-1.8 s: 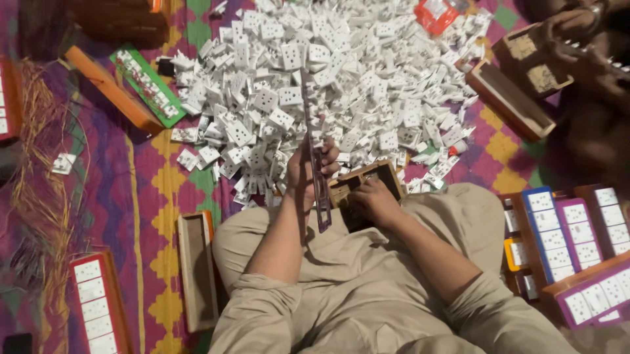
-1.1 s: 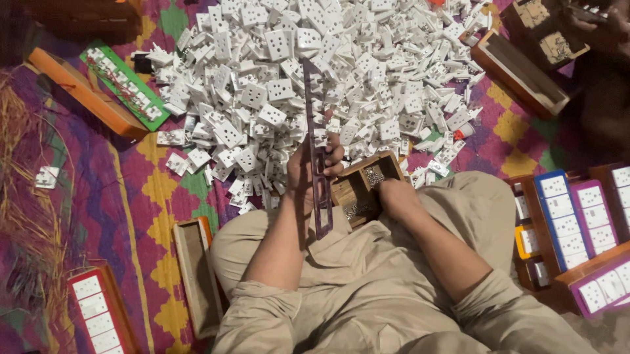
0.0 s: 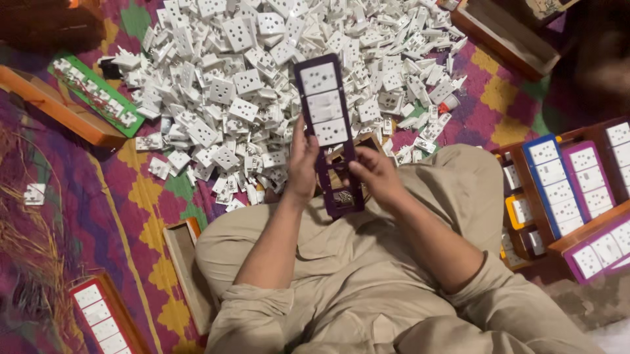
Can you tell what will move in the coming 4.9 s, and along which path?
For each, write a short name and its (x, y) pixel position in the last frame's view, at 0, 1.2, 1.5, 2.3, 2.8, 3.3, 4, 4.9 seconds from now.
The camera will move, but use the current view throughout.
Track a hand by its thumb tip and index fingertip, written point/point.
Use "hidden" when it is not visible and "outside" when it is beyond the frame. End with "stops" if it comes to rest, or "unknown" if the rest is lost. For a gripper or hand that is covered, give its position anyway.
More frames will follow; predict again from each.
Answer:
dark purple socket faceplate: (330, 136) (385, 180) (381, 150) (327, 146) (308, 138) (310, 132) (293, 132) (298, 132)
left hand: (314, 137)/(306, 113) (331, 178)/(311, 124) (346, 183)/(347, 137) (313, 160)/(338, 150) (298, 153)/(330, 141) (303, 149)/(329, 137) (287, 148)/(313, 132) (292, 146)/(318, 132)
right hand: (349, 165)/(342, 155) (408, 164)/(380, 148) (415, 133)/(372, 136) (345, 229)/(350, 205) (362, 180)/(364, 181) (369, 175)/(366, 169) (343, 210)/(341, 207) (366, 181)/(368, 183)

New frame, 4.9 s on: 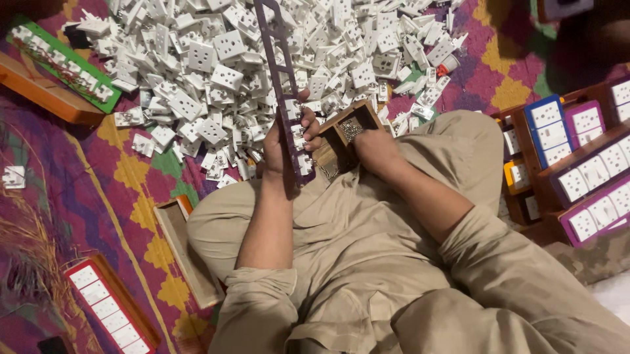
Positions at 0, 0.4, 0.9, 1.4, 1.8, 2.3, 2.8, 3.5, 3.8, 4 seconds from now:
dark purple socket faceplate: (285, 93) (293, 95) (306, 95) (305, 97) (310, 95) (335, 112) (326, 129) (307, 132) (307, 135) (311, 129)
left hand: (280, 110)/(308, 93) (288, 110)/(315, 97) (296, 112)/(317, 99) (298, 114)/(317, 100) (303, 113)/(320, 99) (325, 131)/(343, 110) (319, 145)/(329, 127) (299, 120)/(320, 108) (298, 116)/(318, 104) (301, 114)/(326, 112)
right hand: (362, 146)/(364, 148) (360, 143)/(361, 142) (315, 120)/(318, 113) (317, 120)/(318, 114) (319, 120)/(322, 113) (342, 140)/(344, 135) (336, 148)/(340, 145) (317, 138)/(318, 123) (312, 145)/(308, 129) (313, 144)/(306, 127)

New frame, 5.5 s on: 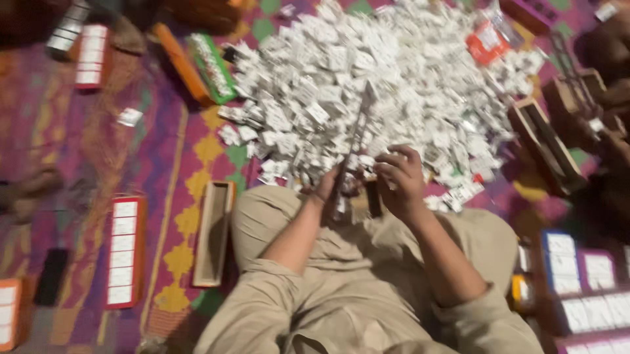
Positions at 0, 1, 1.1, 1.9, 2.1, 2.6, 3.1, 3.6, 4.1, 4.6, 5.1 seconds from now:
dark purple socket faceplate: (352, 149) (365, 153) (366, 155) (356, 148) (359, 147) (354, 147) (376, 159) (358, 139) (355, 141) (371, 146) (371, 161)
wooden compartment box of screws: (364, 197) (364, 197) (364, 197) (364, 197) (364, 197) (364, 197) (364, 197) (384, 194) stops
white socket module: (414, 154) (414, 154) (414, 154) (414, 154) (414, 154) (414, 154) (414, 154) (414, 154) (426, 152) (376, 142) (377, 160)
left hand: (349, 153)/(369, 144) (355, 159)/(377, 151) (354, 161)/(375, 154) (344, 155)/(369, 147) (346, 156)/(371, 148) (345, 156)/(366, 149) (380, 190)/(364, 150) (355, 166)/(346, 117) (350, 166)/(345, 125) (357, 175)/(361, 128) (358, 182)/(370, 138)
right hand: (376, 170)/(375, 164) (363, 182)/(371, 157) (359, 185)/(365, 166) (378, 252)/(380, 240) (377, 278)/(377, 271) (391, 206)/(392, 211) (406, 173)/(397, 165) (378, 183)/(378, 177) (411, 158)/(421, 145) (367, 158)/(388, 142) (376, 187)/(388, 144)

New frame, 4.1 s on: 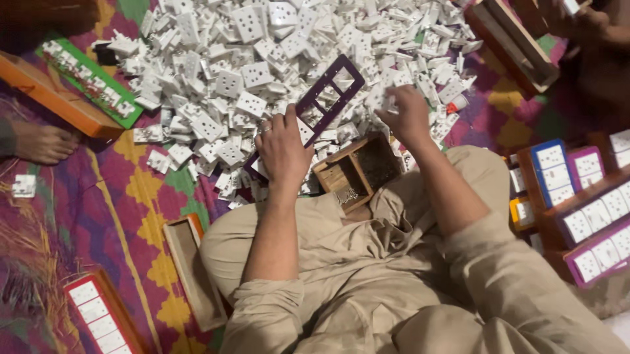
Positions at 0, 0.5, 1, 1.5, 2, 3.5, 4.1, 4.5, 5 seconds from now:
dark purple socket faceplate: (306, 120) (326, 123) (333, 142) (324, 143) (310, 154) (319, 150) (301, 145) (304, 150) (305, 150)
white socket module: (389, 102) (333, 123) (340, 141) (338, 146) (313, 156) (334, 163) (308, 148) (312, 156) (315, 157)
left hand: (311, 150)/(288, 106) (323, 160)/(308, 107) (327, 169)/(323, 117) (277, 158)/(296, 112) (244, 146)/(284, 117) (272, 147)/(321, 125) (239, 133)/(277, 110) (244, 135)/(285, 111) (247, 136)/(289, 111)
right hand: (374, 113)/(380, 94) (328, 141)/(345, 117) (348, 168)/(346, 118) (348, 177)/(358, 128) (351, 194)/(334, 185) (337, 178)/(331, 173) (373, 165)/(368, 160) (339, 191)/(328, 184) (371, 134)/(366, 131)

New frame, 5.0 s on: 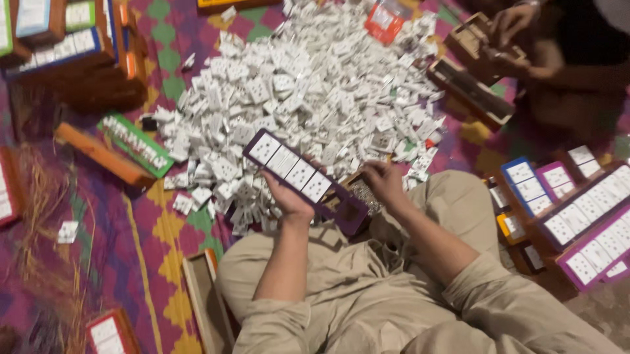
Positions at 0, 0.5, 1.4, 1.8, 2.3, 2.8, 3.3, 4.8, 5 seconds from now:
dark purple socket faceplate: (307, 182) (308, 176) (306, 177) (306, 182) (307, 183) (307, 180) (320, 163) stops
white socket module: (316, 187) (324, 186) (322, 186) (322, 190) (326, 194) (320, 192) (327, 177) hidden hidden
left hand: (259, 172)/(293, 151) (267, 171)/(301, 149) (265, 175)/(300, 150) (265, 176)/(303, 153) (266, 178)/(308, 157) (263, 173)/(301, 153) (326, 175)/(328, 170) (314, 181)/(322, 163) (315, 179)/(320, 157)
right hand: (363, 168)/(359, 167) (336, 180)/(335, 174) (334, 183)/(330, 171) (335, 201)/(330, 176) (342, 211)/(337, 179) (349, 208)/(345, 191) (352, 204)/(347, 191) (337, 179)/(337, 173) (325, 179)/(327, 174)

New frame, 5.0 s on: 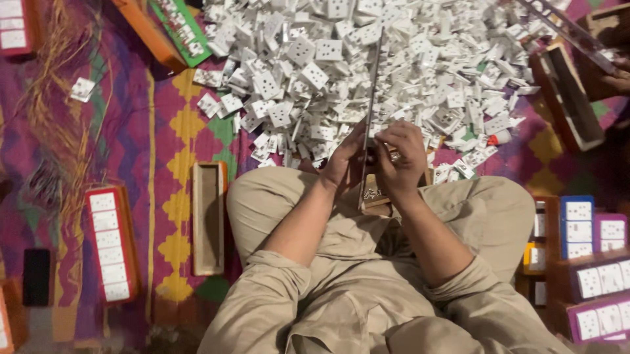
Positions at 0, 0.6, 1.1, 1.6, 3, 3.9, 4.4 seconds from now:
dark purple socket faceplate: (371, 118) (372, 115) (380, 127) (379, 124) (376, 115) (394, 143) (376, 128)
white socket module: hidden hidden hidden hidden hidden (381, 145) (371, 135)
left hand: (361, 134)/(374, 111) (362, 142)/(372, 120) (370, 151)/(380, 126) (371, 145)/(379, 121) (364, 145)/(372, 122) (386, 161)/(358, 112) (383, 145)/(370, 125)
right hand: (376, 140)/(381, 136) (373, 152)/(376, 147) (377, 156)/(382, 152) (383, 155)/(380, 151) (385, 167)/(389, 153) (455, 142)/(449, 151) (429, 122)/(422, 124)

